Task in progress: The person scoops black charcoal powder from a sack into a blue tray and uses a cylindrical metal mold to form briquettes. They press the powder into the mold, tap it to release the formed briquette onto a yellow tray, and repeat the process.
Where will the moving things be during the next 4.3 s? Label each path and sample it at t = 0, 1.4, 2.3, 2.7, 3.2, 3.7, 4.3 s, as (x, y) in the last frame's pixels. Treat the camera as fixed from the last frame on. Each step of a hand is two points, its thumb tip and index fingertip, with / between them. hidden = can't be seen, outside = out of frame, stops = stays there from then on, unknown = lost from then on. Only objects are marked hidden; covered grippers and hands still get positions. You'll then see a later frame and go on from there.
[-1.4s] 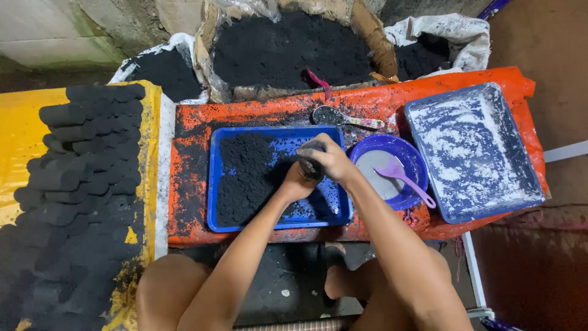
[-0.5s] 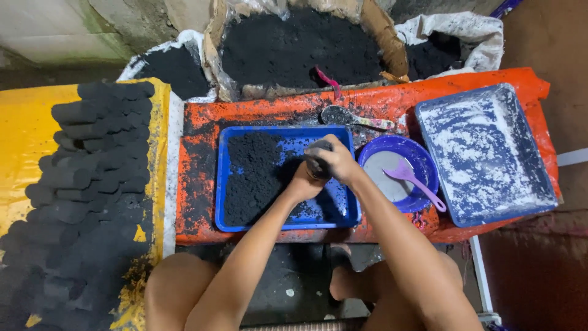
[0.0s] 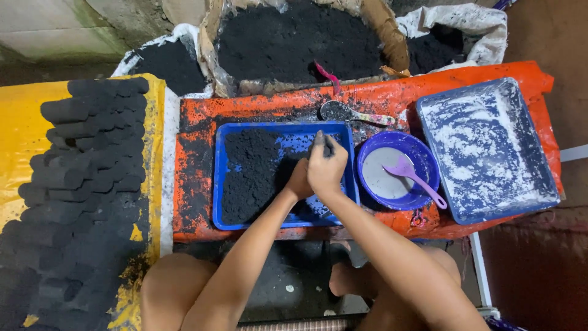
left hand: (329, 175)/(320, 180) (320, 175)/(309, 173) (328, 177)/(330, 180) stops
right hand: (323, 134)/(313, 158) (322, 172)/(322, 154) (325, 167)/(312, 158) (318, 171)/(327, 155) (324, 175)/(321, 150) (336, 166)/(318, 149) (333, 163)/(321, 153)

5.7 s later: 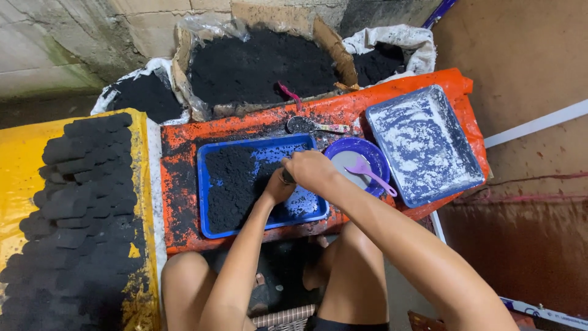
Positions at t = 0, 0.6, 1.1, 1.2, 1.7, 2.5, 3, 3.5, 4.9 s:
left hand: (295, 182)/(288, 188) (296, 191)/(290, 180) (289, 193)/(288, 180) (289, 196)/(286, 179) (292, 192)/(289, 182) stops

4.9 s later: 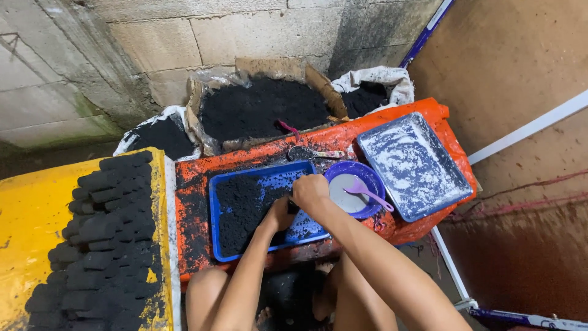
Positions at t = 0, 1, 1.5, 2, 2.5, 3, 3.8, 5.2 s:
cylindrical metal mold: (292, 205) (292, 202) (292, 205) (292, 203) (291, 206) (291, 205) (291, 201) (273, 214)
left hand: (295, 211)/(293, 207) (295, 211)/(293, 205) (297, 211)/(293, 208) (294, 209)/(293, 209) (295, 212)/(293, 210) (295, 211)/(293, 210) (280, 210)/(281, 188) (270, 205)/(273, 213)
right hand: (299, 191)/(302, 190) (295, 199)/(296, 185) (292, 196)/(299, 189) (295, 189)/(297, 190) (293, 197)/(296, 193) (294, 191)/(287, 187) (318, 210)/(318, 193) (295, 215)/(297, 206)

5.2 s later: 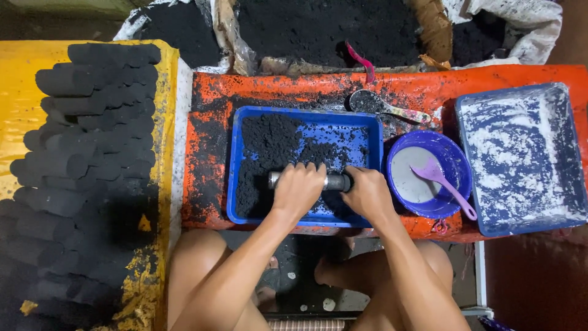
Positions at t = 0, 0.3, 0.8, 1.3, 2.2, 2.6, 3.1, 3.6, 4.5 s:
cylindrical metal mold: (312, 181) (312, 182) (312, 185) (310, 185) (306, 188) (304, 188) (309, 186) (316, 185) (319, 193)
black cylindrical charcoal briquette: hidden hidden (272, 184) (271, 185) (268, 188) (265, 188) (269, 185) (279, 175) (287, 174)
left hand: (313, 170)/(314, 182) (313, 171)/(315, 183) (314, 173)/(315, 185) (314, 175)/(316, 185) (317, 179)/(320, 185) (313, 177)/(316, 186) (319, 181)/(322, 188) (326, 185)/(327, 192) (326, 196)/(325, 203)
right hand: (340, 188)/(345, 177) (339, 189)/(346, 175) (336, 192)/(345, 179) (336, 193)/(344, 176) (327, 194)/(335, 178) (326, 186)/(332, 179) (327, 195)/(333, 190) (331, 197)/(338, 203) (322, 226)/(322, 214)

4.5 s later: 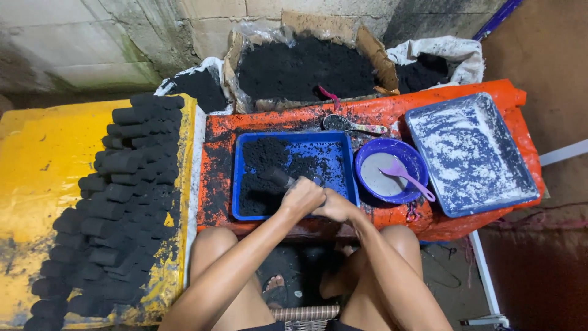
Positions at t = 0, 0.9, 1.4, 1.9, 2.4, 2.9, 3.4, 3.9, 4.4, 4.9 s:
cylindrical metal mold: (305, 190) (322, 183) (310, 181) (312, 184) (305, 181) (312, 171) (306, 173) stops
black cylindrical charcoal briquette: (279, 177) (300, 167) (292, 163) (288, 171) (282, 167) (288, 156) (277, 159) stops
left hand: (312, 194)/(312, 201) (329, 188)/(324, 192) (321, 189)/(315, 193) (322, 185)/(322, 191) (316, 184)/(315, 192) (294, 205)/(300, 187) (286, 168)/(279, 158) (285, 164)/(281, 156) stops
right hand: (309, 213)/(309, 206) (319, 198)/(325, 198) (304, 205)/(304, 192) (324, 194)/(325, 194) (315, 198)/(320, 199) (319, 184)/(323, 184) (310, 185)/(315, 185) stops

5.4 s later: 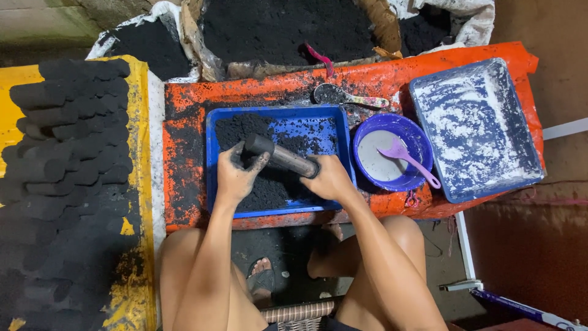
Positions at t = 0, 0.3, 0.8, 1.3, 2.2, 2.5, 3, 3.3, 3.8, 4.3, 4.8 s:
cylindrical metal mold: (294, 161) (295, 162) (293, 162) (292, 162) (292, 163) (292, 161) (298, 160) (303, 164) (308, 151) stops
black cylindrical charcoal briquette: (259, 145) (259, 146) (258, 146) (258, 147) (254, 151) (230, 142) (241, 145) (256, 146) (274, 154) (296, 165) (299, 173)
left hand: (269, 153)/(262, 148) (270, 154)/(262, 150) (267, 153)/(259, 150) (267, 153)/(258, 151) (265, 154)/(255, 152) (248, 147)/(234, 149) (252, 153)/(243, 149) (267, 155)/(258, 149) (285, 162)/(276, 150) (295, 172)/(295, 162) (291, 176)/(293, 163)
right hand: (301, 175)/(308, 179) (302, 175)/(310, 179) (299, 176)/(308, 179) (303, 175)/(309, 176) (304, 174)/(310, 176) (307, 174)/(313, 177) (310, 173)/(313, 168) (324, 177)/(326, 163) (325, 173)/(330, 156) (290, 175)/(312, 149) (294, 175)/(320, 160)

